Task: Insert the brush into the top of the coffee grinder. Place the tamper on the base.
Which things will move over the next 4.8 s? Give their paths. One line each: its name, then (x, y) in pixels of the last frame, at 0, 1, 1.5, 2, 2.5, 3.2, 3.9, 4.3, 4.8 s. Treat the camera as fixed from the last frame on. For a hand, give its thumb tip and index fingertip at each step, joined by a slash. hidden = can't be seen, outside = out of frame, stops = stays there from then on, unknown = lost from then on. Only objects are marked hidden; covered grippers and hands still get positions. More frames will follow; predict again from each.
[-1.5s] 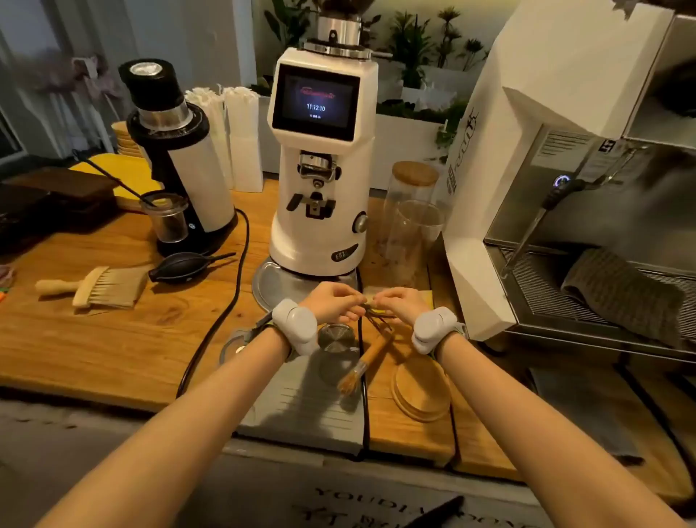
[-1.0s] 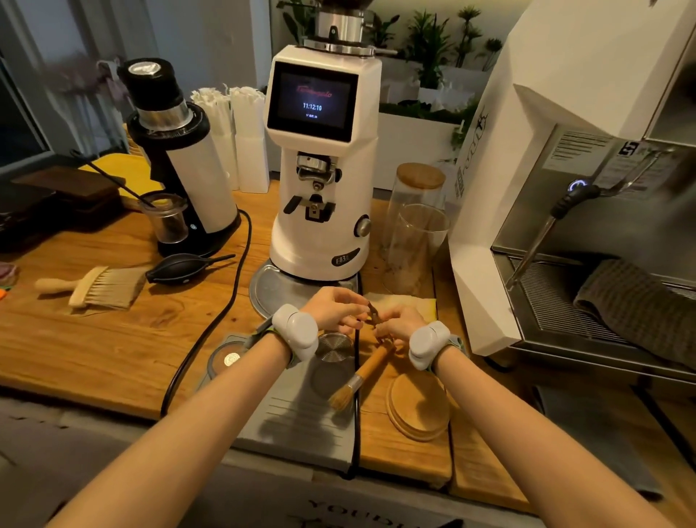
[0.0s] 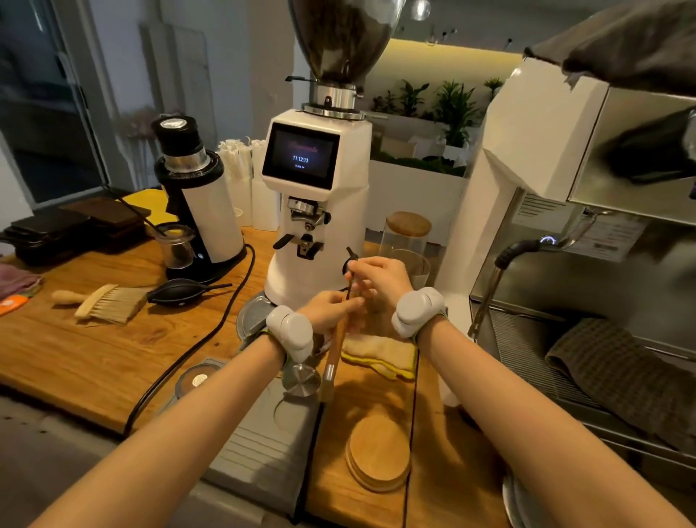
thin wooden-handled brush: (336, 346) (368, 178) (391, 165) (379, 166) (376, 173) (374, 181) stops
left hand: (364, 298)/(365, 312) (378, 129)/(386, 125) unknown
right hand: (349, 262)/(348, 267) (383, 93)/(377, 96) (398, 96)/(394, 98) (382, 111)/(383, 116) (378, 128)/(380, 122) (370, 123)/(369, 120) (347, 200)/(337, 194) (326, 259)/(318, 253) (308, 341)/(310, 342)

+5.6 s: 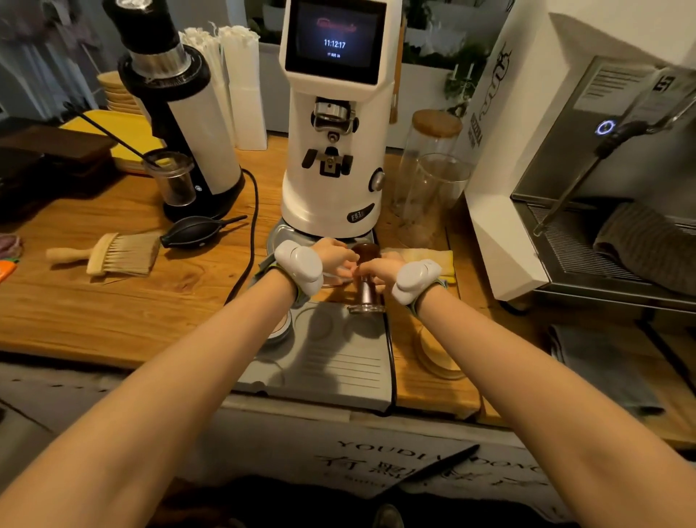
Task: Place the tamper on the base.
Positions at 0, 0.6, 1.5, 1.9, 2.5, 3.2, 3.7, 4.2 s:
round coffee distributor: (281, 329) (281, 329) (281, 329) (281, 329) (281, 329) (266, 322) (281, 321) (315, 315)
left hand: (358, 258)/(353, 253) (364, 280)/(362, 261) (360, 316)/(366, 299) (362, 279)/(364, 272) (288, 275)/(287, 271) (279, 344)/(277, 304) (296, 342)/(295, 307) (325, 334)/(324, 293)
right hand: (355, 274)/(365, 268) (357, 292)/(359, 283) (354, 321)/(354, 301) (343, 292)/(346, 270) (283, 288)/(282, 279) (283, 329)/(278, 310) (294, 329)/(294, 310) (315, 314)/(318, 305)

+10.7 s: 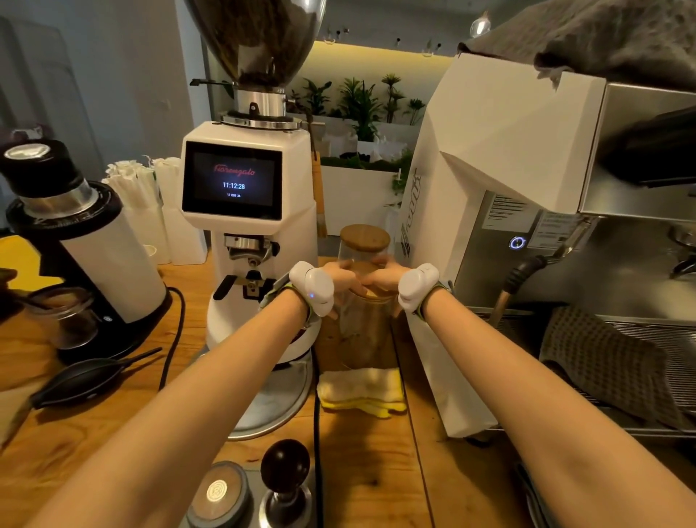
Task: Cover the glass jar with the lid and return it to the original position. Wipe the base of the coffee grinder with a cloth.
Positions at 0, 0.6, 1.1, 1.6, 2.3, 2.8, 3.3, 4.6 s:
yellow cloth: (361, 391) (361, 391) (361, 391) (361, 391) (344, 395) (350, 447) (354, 525) (371, 401)
right hand: (356, 281)/(374, 262) (355, 281)/(371, 266) (360, 264)/(396, 276) (348, 325)/(386, 334) (340, 389)/(346, 379) (338, 444)/(356, 441) (341, 482)/(365, 495) (381, 378)/(380, 365)

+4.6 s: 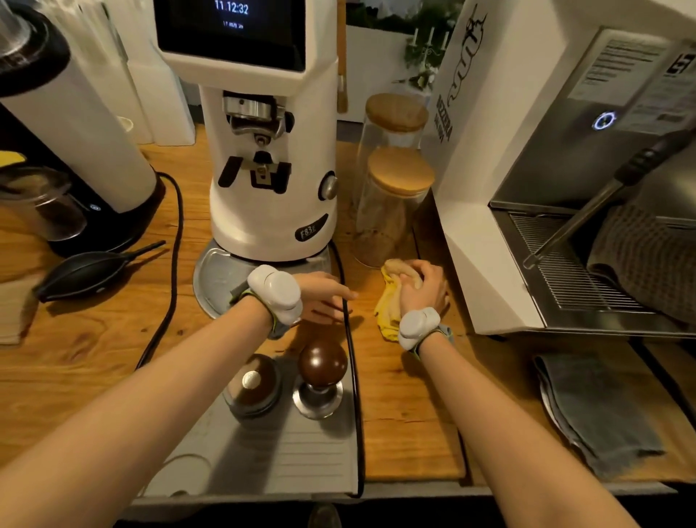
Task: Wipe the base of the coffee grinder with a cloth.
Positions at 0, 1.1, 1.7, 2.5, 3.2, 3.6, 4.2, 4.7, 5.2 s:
yellow cloth: (393, 298) (410, 381) (379, 325) (367, 370) (383, 400) (388, 448) (398, 363) (308, 288) (317, 288)
round metal grinder tray: (239, 281) (239, 281) (239, 281) (239, 281) (239, 281) (239, 281) (239, 281) (239, 281) (253, 297)
left hand: (358, 298)/(341, 284) (359, 313)/(334, 303) (331, 317)/(332, 317) (330, 312)/(332, 304) (335, 335)/(329, 329) (317, 322)/(320, 330) (258, 301)/(256, 289) (226, 298)/(205, 262) (220, 309)/(211, 283)
right hand: (404, 277)/(403, 264) (401, 355)/(407, 351) (375, 306)/(377, 284) (332, 335)/(329, 329) (381, 375)/(375, 372) (395, 425)/(384, 422) (412, 335)/(396, 331) (301, 272)/(292, 252) (316, 282)/(296, 265)

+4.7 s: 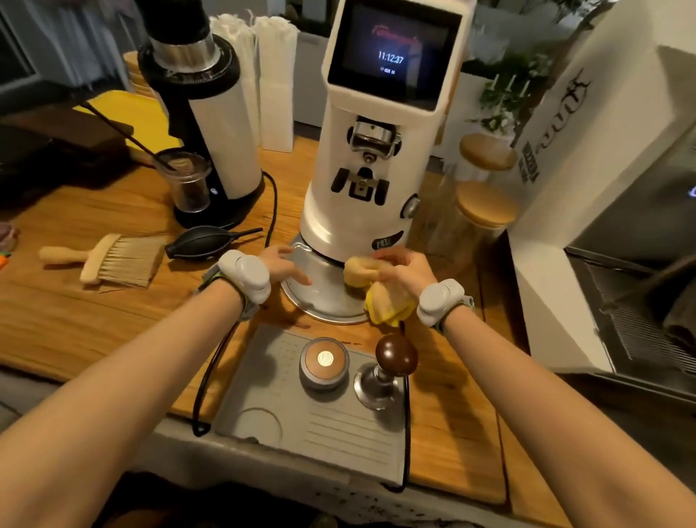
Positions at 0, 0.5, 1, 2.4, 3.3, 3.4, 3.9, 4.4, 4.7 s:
yellow cloth: (382, 291) (385, 294) (358, 290) (333, 296) (393, 293) (391, 295) (380, 311) (379, 301) (363, 304)
round metal grinder tray: (328, 287) (341, 286) (335, 284) (336, 282) (349, 292) (347, 292) (342, 300) (338, 299) (333, 301)
left hand: (311, 284)/(294, 252) (300, 294)/(293, 270) (294, 289)/(297, 261) (307, 307)/(282, 242) (306, 309)/(297, 254) (306, 307)/(297, 252) (298, 318)/(288, 259) (301, 321)/(287, 257) (301, 322)/(288, 263)
right hand: (376, 276)/(371, 257) (384, 288)/(368, 270) (352, 281)/(342, 265) (326, 287)/(313, 276) (404, 279)/(387, 265) (393, 279)/(383, 267) (373, 306)/(365, 290) (370, 289)/(365, 272) (351, 289)/(344, 273)

